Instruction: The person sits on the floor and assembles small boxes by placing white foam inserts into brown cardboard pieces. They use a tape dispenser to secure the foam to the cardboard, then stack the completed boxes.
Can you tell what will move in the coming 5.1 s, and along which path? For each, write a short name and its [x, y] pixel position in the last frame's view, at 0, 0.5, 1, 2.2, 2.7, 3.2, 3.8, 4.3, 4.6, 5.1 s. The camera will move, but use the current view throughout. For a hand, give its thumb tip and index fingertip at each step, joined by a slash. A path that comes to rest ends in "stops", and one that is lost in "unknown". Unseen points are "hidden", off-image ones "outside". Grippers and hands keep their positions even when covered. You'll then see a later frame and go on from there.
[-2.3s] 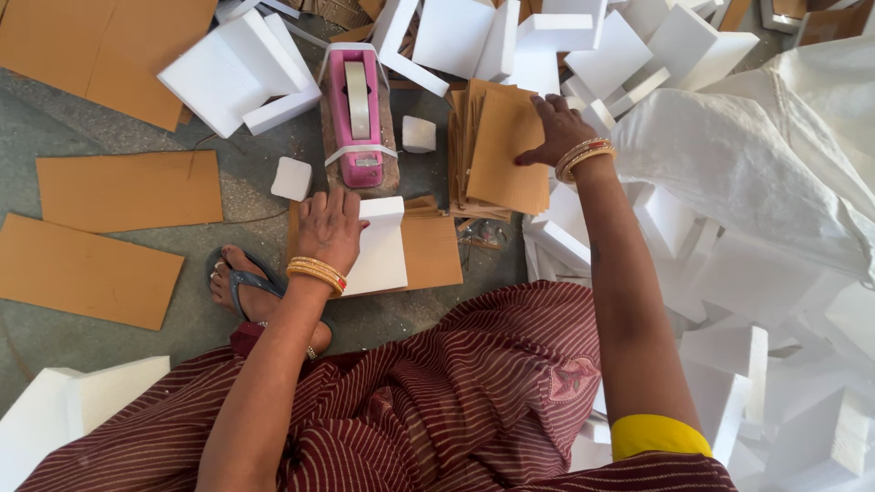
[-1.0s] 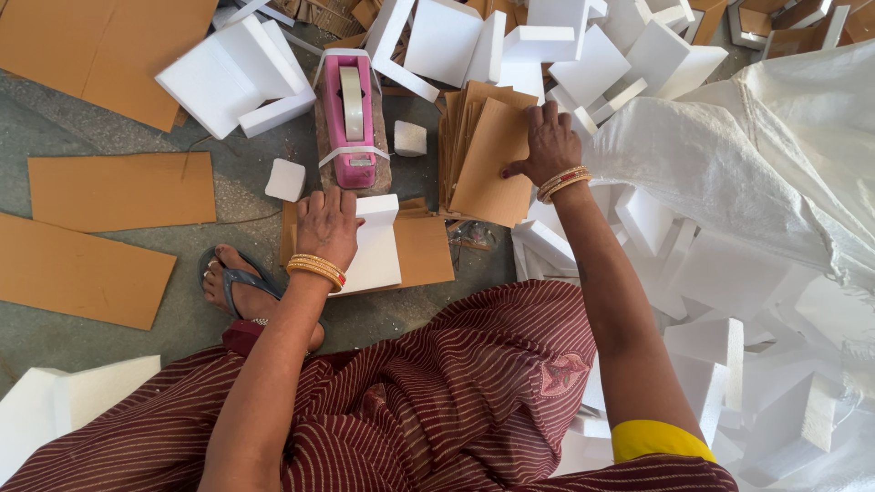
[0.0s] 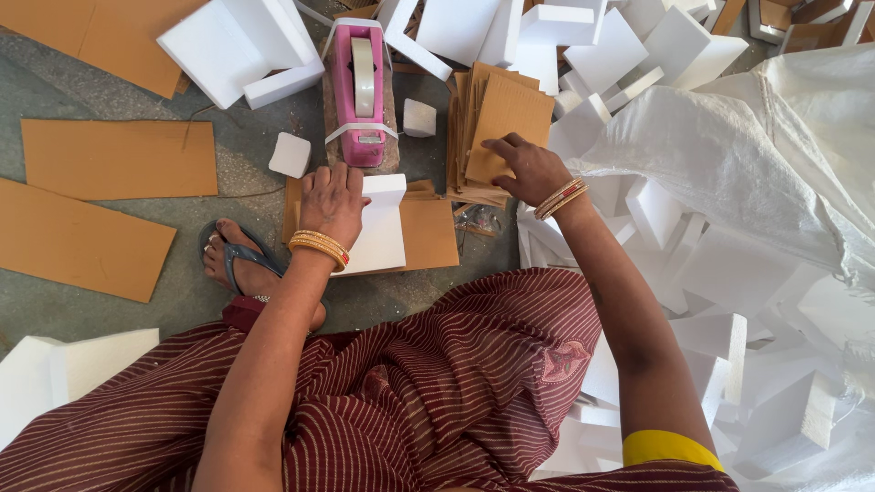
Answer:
white L-shaped foam corner: [372, 224] [380, 232] [387, 226] [394, 189] [391, 191] [382, 196] [372, 189] stops
small brown cardboard piece: [510, 130] [518, 134] [529, 126] [389, 234] [386, 237] [387, 239] [380, 236] [372, 232] stops
left hand: [366, 202]/[353, 183] [373, 208]/[361, 188] [384, 205]/[372, 186] [378, 209]/[371, 179] [374, 211]/[371, 176] [379, 223]/[303, 185] [366, 207]/[330, 178] [353, 208]/[333, 182] [348, 193]/[351, 170] [347, 197]/[350, 173]
right hand: [494, 187]/[486, 144] [472, 165]/[532, 119] [477, 178]/[536, 127] [359, 265]/[384, 218] [400, 214]/[428, 181] [397, 211]/[397, 192] [382, 209]/[392, 185] [380, 206]/[398, 180] [382, 205]/[394, 179] [399, 195]/[391, 174]

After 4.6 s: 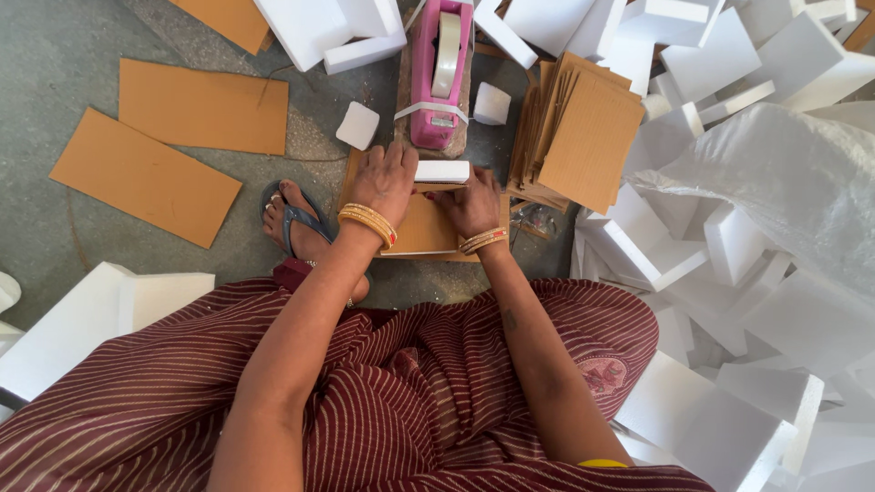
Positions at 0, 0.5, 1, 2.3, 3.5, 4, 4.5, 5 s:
white L-shaped foam corner: [429, 175] [428, 174] [432, 175] [443, 178] [437, 210] [441, 225] [439, 220] [415, 162]
small brown cardboard piece: [422, 221] [421, 216] [425, 219] [431, 221] [426, 240] [428, 251] [424, 250] [413, 198]
left hand: [402, 178]/[408, 155] [400, 182]/[406, 158] [411, 178]/[411, 166] [417, 186]/[421, 166] [408, 209]/[417, 195] [415, 221]/[423, 206] [412, 217]/[419, 202] [385, 192]/[352, 180]
right hand: [433, 194]/[449, 170] [451, 186]/[447, 164] [450, 97]/[447, 106] [455, 191]/[473, 160] [445, 179]/[461, 136] [442, 199]/[457, 152] [441, 192]/[453, 162] [448, 214]/[453, 194]

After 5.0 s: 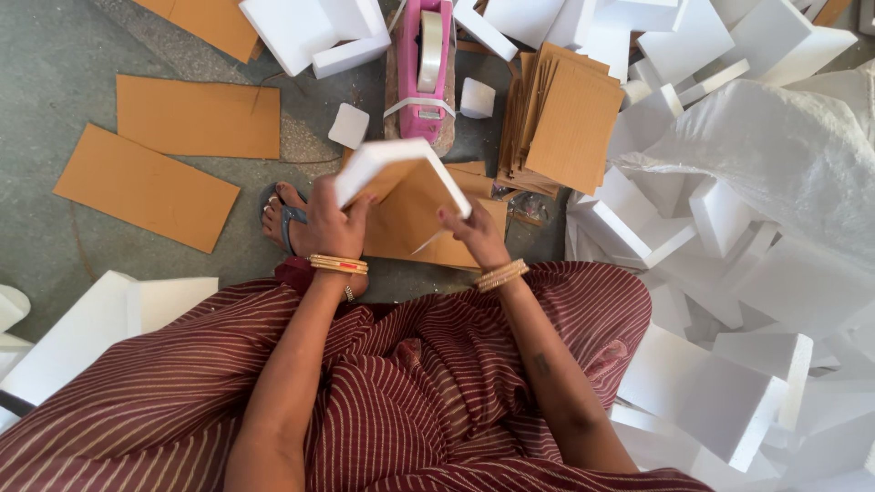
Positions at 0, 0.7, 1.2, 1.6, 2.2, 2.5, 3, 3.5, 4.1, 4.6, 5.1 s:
white L-shaped foam corner: [406, 159] [422, 179] [430, 184] [430, 177] [434, 167] [435, 166] [437, 190] [437, 193] [433, 214] [436, 235] [435, 241]
small brown cardboard piece: [406, 194] [424, 217] [422, 217] [424, 213] [419, 209] [424, 207] [429, 222] [429, 224] [427, 238] [426, 256] [426, 261]
left hand: [378, 189]/[345, 180] [405, 220]/[399, 200] [406, 186]/[408, 165] [409, 182]/[409, 166] [416, 182]/[414, 156] [414, 183]/[415, 155] [414, 197]/[417, 174] [407, 202]/[416, 182] [407, 215]/[413, 193] [415, 225]/[421, 207] [412, 227]/[418, 209]
right hand: [441, 207]/[445, 189] [450, 196]/[440, 159] [443, 172]/[435, 148] [436, 105]/[437, 114] [433, 192]/[436, 194] [433, 188]/[458, 196] [460, 199]/[461, 160] [438, 141]/[455, 101] [432, 178]/[447, 136] [438, 205]/[463, 149] [425, 207]/[426, 184]

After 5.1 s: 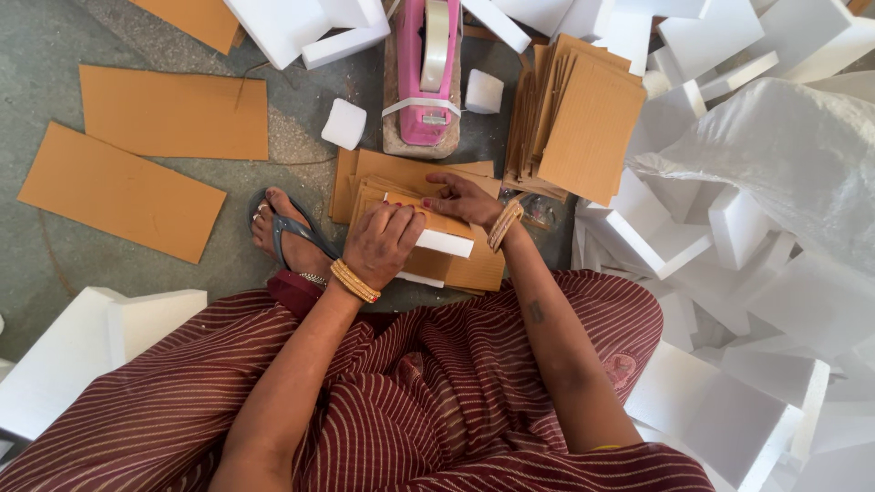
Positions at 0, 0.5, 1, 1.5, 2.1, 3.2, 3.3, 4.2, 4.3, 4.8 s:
white L-shaped foam corner: [435, 242] [414, 210] [406, 170] [432, 191] [441, 161] [436, 177] [437, 179] [431, 217] [432, 224] [434, 190]
small brown cardboard piece: [425, 262] [417, 239] [408, 199] [429, 209] [439, 184] [438, 196] [438, 197] [427, 234] [429, 242] [434, 208]
left hand: [411, 229]/[419, 212] [395, 211]/[390, 186] [399, 232]/[361, 169] [403, 202]/[390, 151] [414, 174]/[408, 137] [413, 190]/[411, 153] [413, 193]/[410, 158] [409, 229]/[404, 194] [406, 236]/[403, 201] [412, 201]/[407, 170]
right hand: [424, 204]/[425, 177] [448, 162]/[450, 149] [440, 203]/[450, 171] [476, 155]/[458, 127] [436, 203]/[435, 202] [471, 192]/[478, 171] [490, 168]/[488, 133] [422, 187]/[443, 122] [422, 199]/[444, 132] [481, 165]/[484, 146]

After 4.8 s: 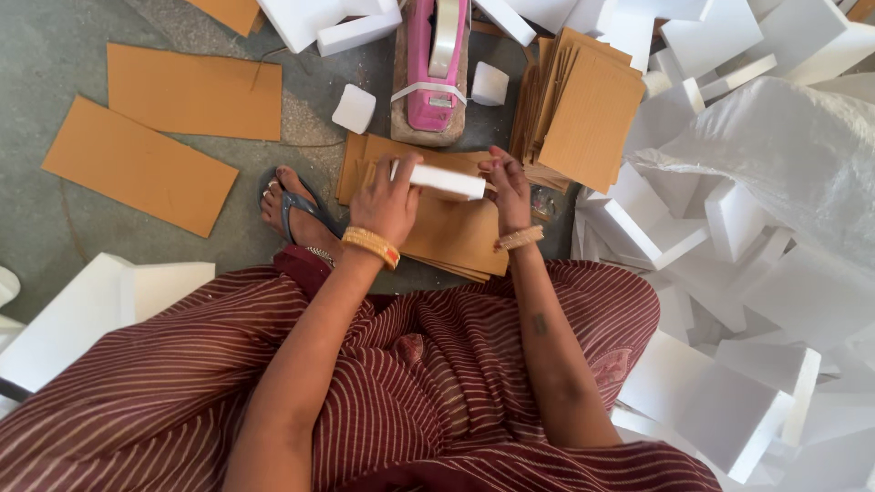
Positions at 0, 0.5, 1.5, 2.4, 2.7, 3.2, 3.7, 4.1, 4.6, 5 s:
white L-shaped foam corner: [439, 179] [441, 163] [626, 98] hidden hidden hidden hidden hidden hidden hidden
small brown cardboard piece: [437, 197] [440, 179] [588, 166] hidden hidden hidden hidden hidden hidden hidden
stack of long brown cardboard sheets: [442, 231] [442, 231] [442, 231] [442, 231] [442, 231] [442, 231] [442, 231] [438, 213] [438, 222] [444, 217]
left hand: [417, 190]/[414, 158] [416, 179]/[413, 145] [372, 223]/[376, 196] unknown
right hand: [485, 158]/[488, 141] [425, 188]/[483, 142] [589, 188]/[605, 141] outside outside/[745, 477] outside outside [786, 416]/[826, 397] [737, 416]/[801, 397] [763, 409]/[853, 385]

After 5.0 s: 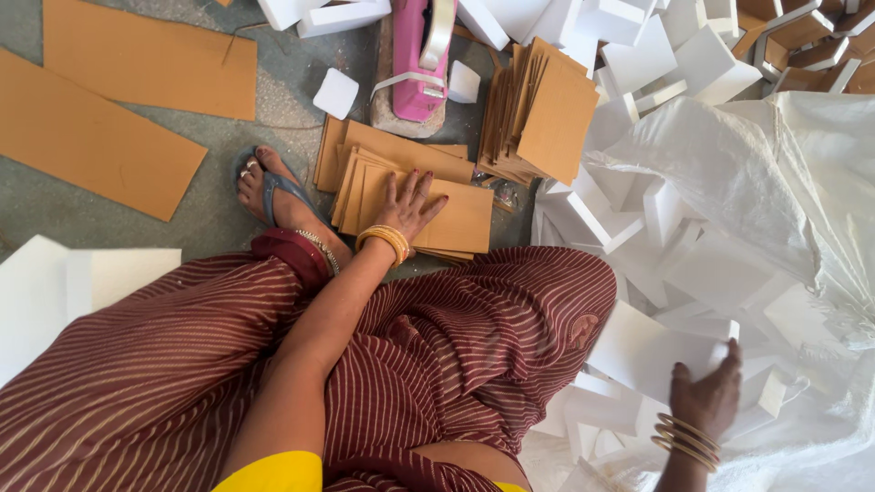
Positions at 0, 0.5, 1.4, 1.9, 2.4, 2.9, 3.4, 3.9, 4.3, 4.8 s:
white L-shaped foam corner: [662, 353] [640, 231] [410, 159] [403, 183] [413, 181] [403, 168] [407, 173] [401, 191] stops
stack of long brown cardboard sheets: [417, 209] [399, 170] [422, 234] stops
left hand: [413, 258]/[446, 194] [391, 220]/[381, 139] [383, 164]/[357, 158] [370, 194]/[337, 170] [375, 195]/[349, 166] [359, 201]/[336, 179] [366, 190]/[346, 170] [378, 159]/[384, 142] [379, 166]/[393, 143] [384, 173]/[379, 156]
right hand: [681, 369]/[743, 342] [650, 257]/[724, 220] [437, 162]/[464, 124] [429, 195]/[470, 153] [428, 200]/[473, 161] [425, 207]/[445, 190] [417, 210]/[434, 198] [402, 223]/[409, 245] [415, 173]/[427, 130] [458, 186]/[474, 125]

